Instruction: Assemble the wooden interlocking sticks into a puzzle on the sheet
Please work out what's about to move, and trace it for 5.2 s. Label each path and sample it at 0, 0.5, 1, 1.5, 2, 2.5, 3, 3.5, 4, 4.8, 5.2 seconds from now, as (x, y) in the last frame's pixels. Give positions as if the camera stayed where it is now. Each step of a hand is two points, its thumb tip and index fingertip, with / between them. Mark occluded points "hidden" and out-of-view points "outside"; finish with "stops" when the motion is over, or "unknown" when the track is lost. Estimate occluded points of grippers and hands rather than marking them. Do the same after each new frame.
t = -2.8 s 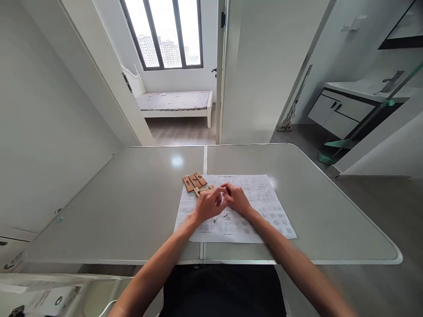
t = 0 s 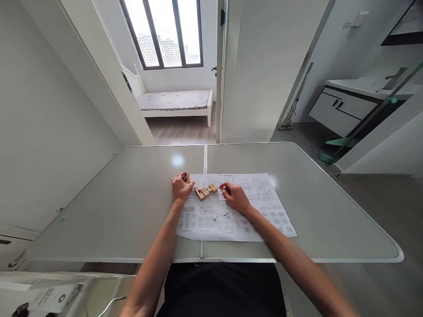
flat brown slotted wooden plank: (184, 178) (185, 180) (182, 179) (183, 179) (185, 179) (188, 174) (218, 185) (209, 181) (214, 185) (221, 191) (221, 191)
flat brown slotted wooden plank: (188, 178) (188, 178) (188, 178) (188, 177) (190, 177) (192, 169) (220, 179) (212, 175) (218, 183) (232, 178) (232, 179)
flat brown slotted wooden plank: hidden hidden (185, 179) (186, 179) (187, 179) (191, 174) (221, 187) (214, 181) (219, 186) (227, 194) (226, 196)
pale notched wooden stick: (200, 194) (200, 194) (200, 194) (200, 194) (200, 194) (200, 194) (200, 194) (192, 189) (188, 188) stops
pale notched wooden stick: (206, 192) (206, 192) (206, 192) (206, 192) (206, 192) (206, 192) (201, 189) (197, 186) (194, 183) stops
pale notched wooden stick: (213, 188) (213, 188) (213, 188) (213, 188) (213, 188) (213, 188) (207, 183) (201, 180) (197, 177) stops
left hand: (191, 182)/(187, 173) (190, 183)/(180, 173) (190, 185)/(180, 181) (188, 184)/(182, 181) (189, 180)/(183, 183) (191, 175)/(189, 178) (221, 196)/(220, 195) (213, 187)/(213, 185) (217, 188)/(217, 189) (223, 199)/(225, 189) (224, 200)/(226, 189)
right hand: (223, 191)/(220, 191) (223, 190)/(220, 190) (224, 190)/(220, 190) (224, 190)/(220, 190) (223, 191)/(220, 191) (223, 189)/(220, 190) (234, 174)/(226, 179) (231, 174)/(231, 180) (220, 185)/(221, 178) (232, 175)/(232, 181) (236, 172)/(233, 181)

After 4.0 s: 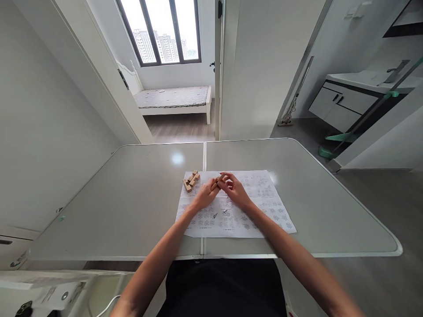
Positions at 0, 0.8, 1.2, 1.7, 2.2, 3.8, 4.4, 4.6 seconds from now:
flat brown slotted wooden plank: (213, 182) (221, 188) (220, 188) (209, 179) (210, 177) (212, 176) stops
flat brown slotted wooden plank: (217, 180) (231, 175) (231, 176) (234, 177) (221, 180) hidden (219, 181) (220, 181)
flat brown slotted wooden plank: (218, 183) (226, 191) (225, 193) (221, 199) stops
left hand: (216, 186)/(217, 186) (222, 196)/(225, 187) (224, 197)/(225, 186) (207, 172)/(215, 174) (209, 174)/(214, 175) (214, 183)/(215, 169) (215, 184)/(214, 167) (218, 184)/(216, 167)
right hand: (219, 182)/(220, 176) (231, 173)/(231, 178) (236, 169)/(233, 178) (235, 170)/(233, 179) (223, 180)/(222, 184) unknown

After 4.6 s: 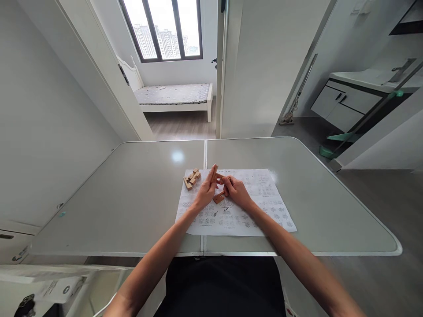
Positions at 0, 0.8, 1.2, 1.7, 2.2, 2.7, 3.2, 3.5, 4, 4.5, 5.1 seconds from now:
flat brown slotted wooden plank: (214, 173) (219, 174) (222, 174) (225, 172) (225, 172) (236, 166) (237, 166) (235, 167) (228, 171) stops
flat brown slotted wooden plank: (220, 179) (214, 177) (216, 174) (220, 171) (220, 171) (234, 163) (235, 162) (234, 164) (226, 167) stops
flat brown slotted wooden plank: (220, 197) (220, 197) (220, 197) (220, 197) (220, 197) (224, 193) (223, 188) (214, 171) (218, 171) (223, 174) (223, 176)
right hand: (224, 178)/(223, 186) (222, 179)/(223, 188) (225, 176)/(222, 184) (227, 175)/(222, 179) (226, 177)/(221, 181) (238, 167)/(232, 173) (239, 167)/(233, 173) (237, 167)/(232, 173) (232, 172)/(227, 179) (231, 173)/(230, 183) (228, 176)/(227, 183)

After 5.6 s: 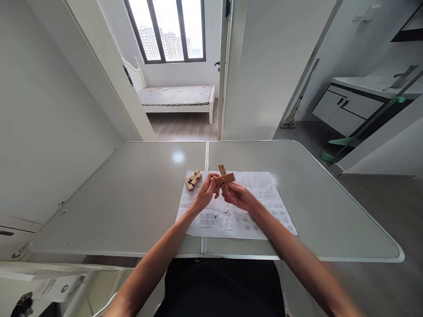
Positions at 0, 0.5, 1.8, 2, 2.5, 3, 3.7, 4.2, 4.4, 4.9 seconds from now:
flat brown slotted wooden plank: (225, 179) (225, 185) (245, 170) (254, 171) (262, 174) stops
flat brown slotted wooden plank: (223, 173) (225, 179) (242, 173) (250, 174) (258, 175) stops
flat brown slotted wooden plank: (227, 179) (228, 186) (242, 169) (251, 170) (258, 173) stops
pale notched wooden stick: (189, 185) (189, 185) (189, 185) (189, 185) (189, 185) (200, 187) (214, 190) (210, 188) (209, 183) (210, 175)
pale notched wooden stick: (195, 180) (195, 180) (195, 180) (195, 180) hidden hidden (222, 183) (222, 183) (223, 185) (224, 189)
pale notched wooden stick: (198, 173) (198, 173) (198, 173) (198, 173) (198, 173) (198, 174) (221, 175) (220, 175) (220, 178) (219, 184)
left hand: (217, 177)/(220, 180) (221, 180)/(220, 185) (219, 177)/(219, 179) (220, 178)/(220, 180) (214, 178)/(215, 178) (204, 181)/(200, 172) (222, 197)/(218, 176) (218, 197)/(211, 184) (217, 190)/(207, 179) (215, 179)/(211, 172)
right hand: (227, 184)/(227, 190) (226, 193)/(222, 198) (238, 170)/(239, 177) (248, 167)/(248, 174) (249, 166)/(249, 174) (238, 172)/(244, 179) (221, 189)/(220, 175) (220, 190)/(219, 176) (218, 191)/(216, 176) (216, 193)/(216, 185)

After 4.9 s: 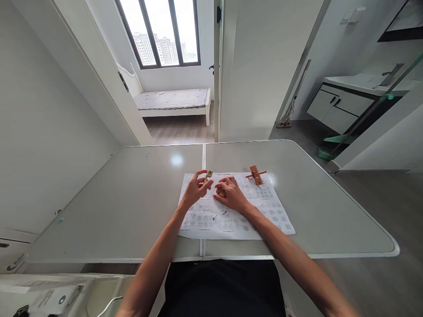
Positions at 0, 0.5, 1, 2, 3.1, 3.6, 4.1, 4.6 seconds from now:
pale notched wooden stick: (208, 178) (202, 173) (209, 176) (211, 177) (210, 179) (217, 181) (223, 176) (218, 180)
pale notched wooden stick: (222, 191) (224, 189) (229, 183) (217, 182) (222, 193) stops
pale notched wooden stick: (216, 186) (215, 193) (215, 193) (215, 193) (215, 193) (215, 193) (214, 192) (208, 180)
left hand: (212, 181)/(209, 174) (206, 176)/(207, 173) (209, 177)/(214, 177) (211, 178)/(216, 178) (210, 179)/(213, 178) (214, 181)/(217, 179) (215, 197)/(211, 195) (213, 185)/(209, 184)
right hand: (215, 195)/(214, 187) (218, 198)/(220, 180) (222, 183)/(227, 186) (223, 182)/(223, 183) (224, 184)/(227, 190) (218, 185)/(217, 182) (227, 175)/(227, 176) (222, 182)/(224, 183)

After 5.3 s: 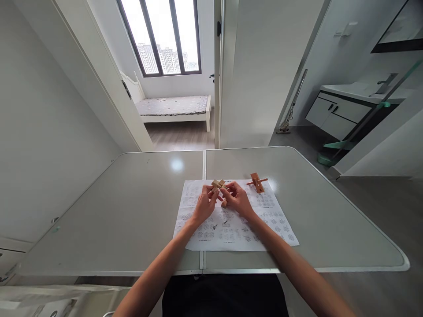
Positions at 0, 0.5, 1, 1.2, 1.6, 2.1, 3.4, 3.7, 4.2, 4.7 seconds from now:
pale notched wooden stick: (219, 186) (220, 185) (218, 190) (218, 190) (218, 189) (220, 192) (218, 195) (219, 196) (222, 189) (208, 183)
pale notched wooden stick: (217, 186) (217, 186) (216, 189) (216, 189) (216, 189) (216, 195) (217, 201) (218, 202) (223, 196) (207, 187)
left hand: (220, 191)/(215, 192) (222, 194)/(216, 178) (222, 198)/(221, 183) (222, 196)/(221, 183) (219, 192)/(221, 184) (217, 189)/(221, 187) (218, 188)/(222, 192) (219, 189)/(221, 192) (228, 204)/(223, 185) (217, 189)/(209, 181)
right hand: (222, 189)/(225, 190) (224, 188)/(226, 192) (222, 193)/(225, 194) (222, 193)/(224, 194) (223, 191)/(226, 195) (224, 189)/(227, 196) (222, 191)/(225, 204) (222, 191)/(222, 204) (231, 182)/(227, 199) (219, 206)/(221, 188)

